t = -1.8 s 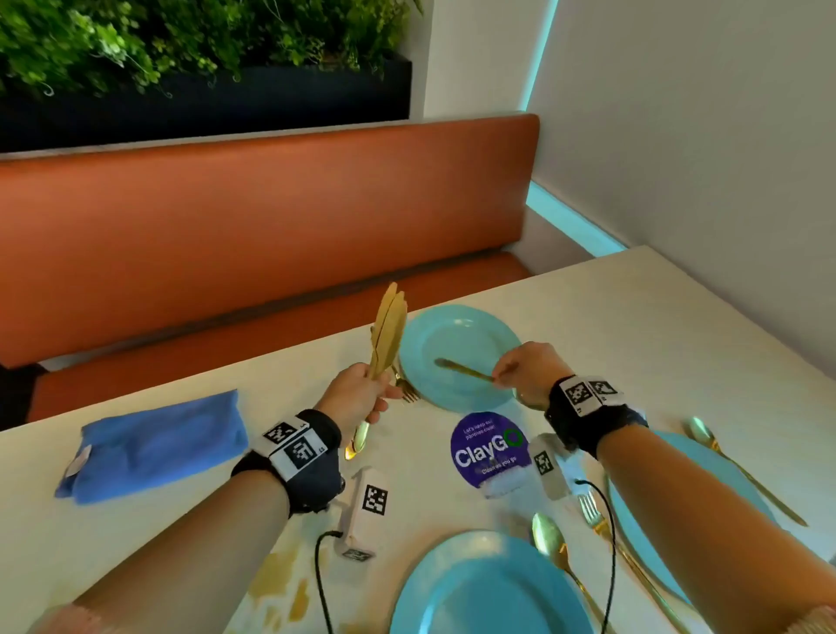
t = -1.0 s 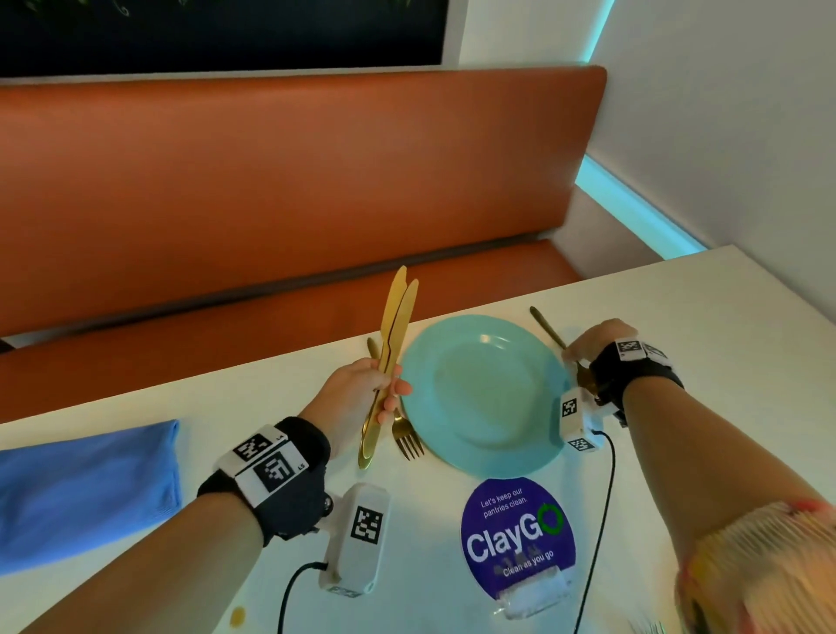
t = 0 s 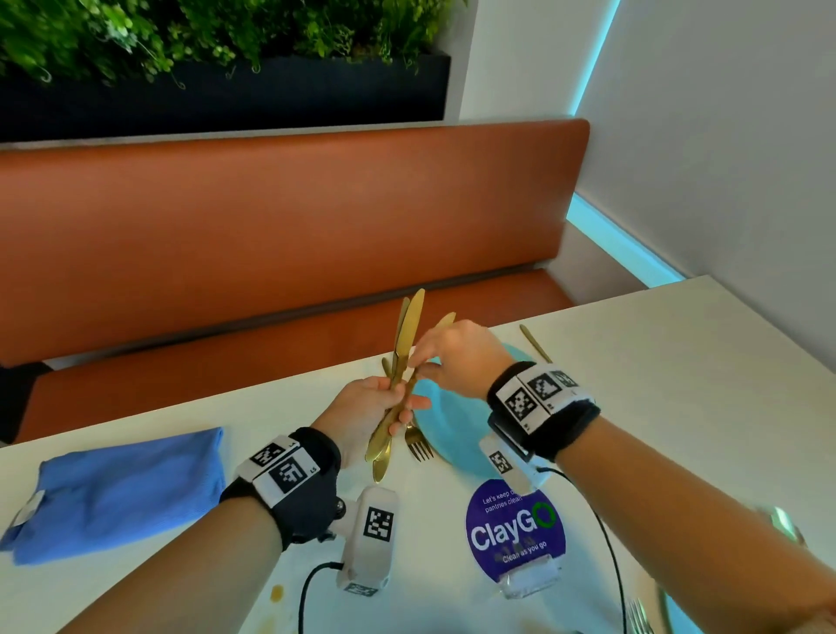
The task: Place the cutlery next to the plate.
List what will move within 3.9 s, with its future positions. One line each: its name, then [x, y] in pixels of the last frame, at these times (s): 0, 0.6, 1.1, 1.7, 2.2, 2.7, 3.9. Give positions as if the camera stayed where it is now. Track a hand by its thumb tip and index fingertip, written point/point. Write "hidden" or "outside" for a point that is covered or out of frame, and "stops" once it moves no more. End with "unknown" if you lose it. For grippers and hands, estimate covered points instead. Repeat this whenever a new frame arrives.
gold knife: [409, 386] [416, 385] [381, 411] [380, 398] [385, 417] stops
gold knife: [397, 379] [289, 383] [248, 399] [246, 401] [268, 402] [311, 537] outside
gold knife: [393, 379] [280, 388] [240, 404] [237, 406] [256, 410] [281, 562] outside
left hand: [399, 385]/[414, 390] [293, 386]/[299, 383] [249, 398]/[258, 397] [248, 399]/[258, 399] [259, 413]/[275, 406] [287, 578]/[309, 569] outside
right hand: [417, 366]/[407, 367] [416, 378]/[410, 387] [381, 415]/[392, 410] [386, 390]/[388, 401] [331, 361]/[350, 375] [308, 542]/[295, 575] outside

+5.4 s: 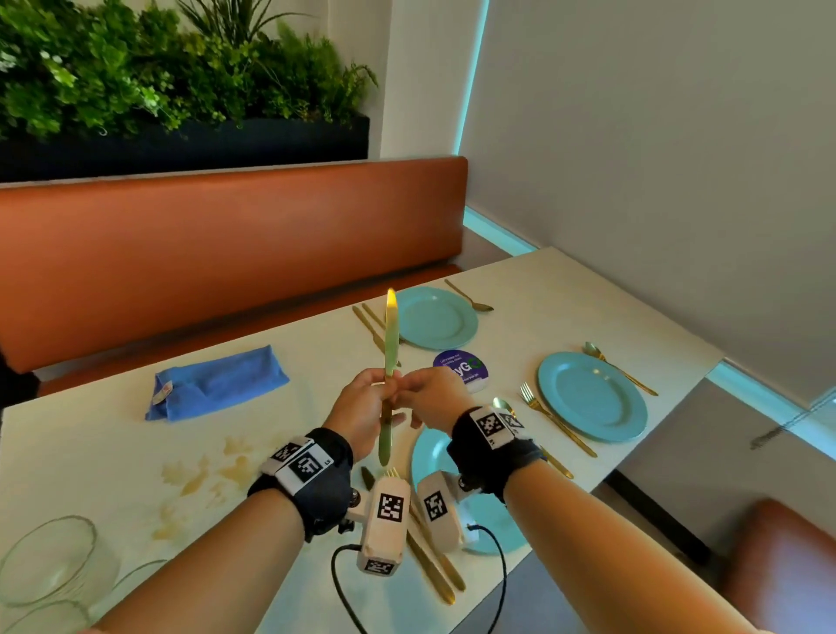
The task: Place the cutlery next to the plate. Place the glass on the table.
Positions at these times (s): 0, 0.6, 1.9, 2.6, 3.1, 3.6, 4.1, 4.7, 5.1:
gold knife: [389, 376] [522, 379] [541, 420] stops
clear drinking glass: [137, 595] [137, 595] [137, 595] [137, 595] [137, 595] [137, 595] [137, 595] [144, 617] [149, 613]
clear drinking glass: [50, 621] [50, 621] [50, 621] [50, 621] [50, 621] [50, 621] [50, 621] outside [80, 631]
left hand: [393, 380]/[404, 377] [449, 353]/[452, 351] [449, 353]/[454, 352] [447, 353]/[449, 353] [430, 359]/[437, 356] [314, 417]/[302, 409] [122, 597]/[38, 585] outside outside/[28, 633]
right hand: [395, 394]/[389, 401] [533, 387]/[529, 394] [550, 419]/[553, 419] [551, 418]/[555, 418] [525, 386]/[532, 387] [390, 399]/[399, 383] [251, 572]/[256, 485] outside/[194, 553] outside/[192, 552]

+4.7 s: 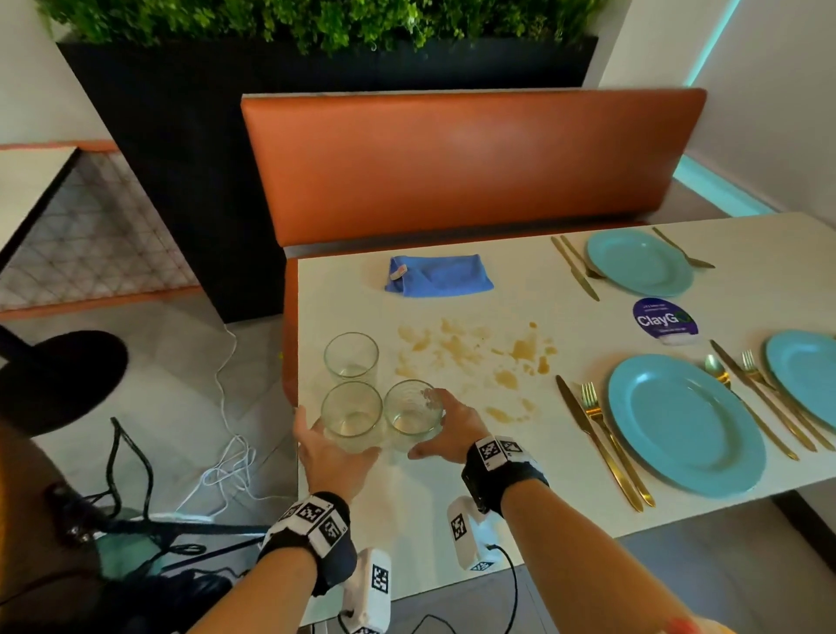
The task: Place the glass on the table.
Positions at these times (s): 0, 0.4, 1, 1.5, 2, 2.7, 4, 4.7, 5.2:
clear drinking glass: [413, 413] [413, 413] [501, 360] [728, 279] [816, 275] [791, 296] stops
clear drinking glass: [351, 416] [353, 414] [429, 364] [608, 259] [685, 229] [689, 254] [699, 302] stops
left hand: [386, 449]/[309, 401] [381, 438]/[331, 401] [456, 391]/[410, 350] [638, 285]/[592, 250] [709, 249]/[674, 219] [710, 273]/[675, 246] [706, 322]/[664, 278] [473, 365]/[463, 383] [379, 382]/[329, 367]
right hand: [409, 451]/[427, 391] [405, 449]/[424, 391] [488, 396]/[507, 350] [699, 309]/[723, 283] [782, 292]/[819, 291] [755, 309]/[794, 307] [817, 321]/outside [603, 354]/[603, 347] [557, 364]/[555, 355]

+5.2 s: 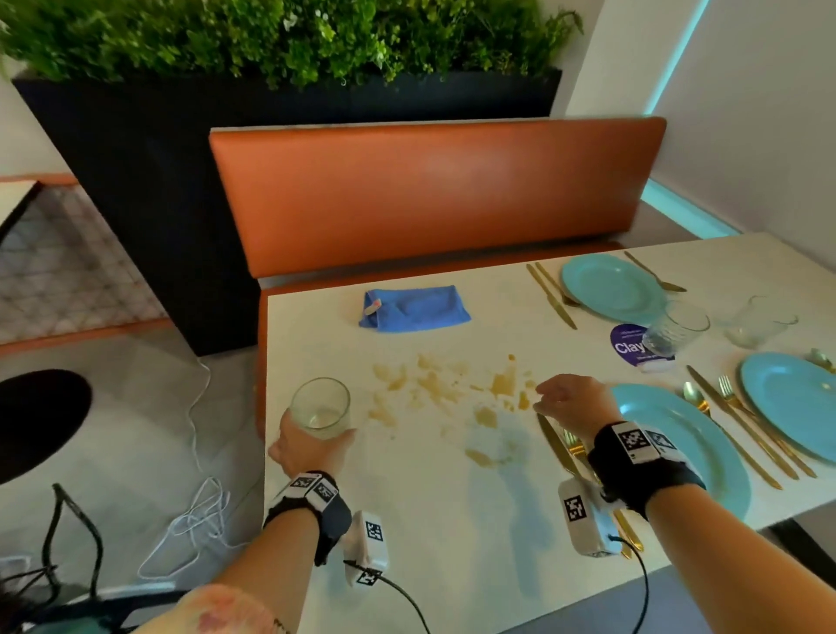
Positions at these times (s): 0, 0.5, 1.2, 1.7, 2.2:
clear drinking glass: [321, 410] [486, 318] [632, 327] [617, 344] [611, 349]
left hand: [353, 429]/[300, 415] [513, 351]/[470, 318] [579, 337]/[561, 304] [545, 331]/[548, 321] [528, 337]/[530, 327]
right hand: [537, 405]/[535, 394] [522, 355]/[535, 327] [605, 351]/[628, 329] [589, 366]/[618, 349] [591, 385]/[627, 355]

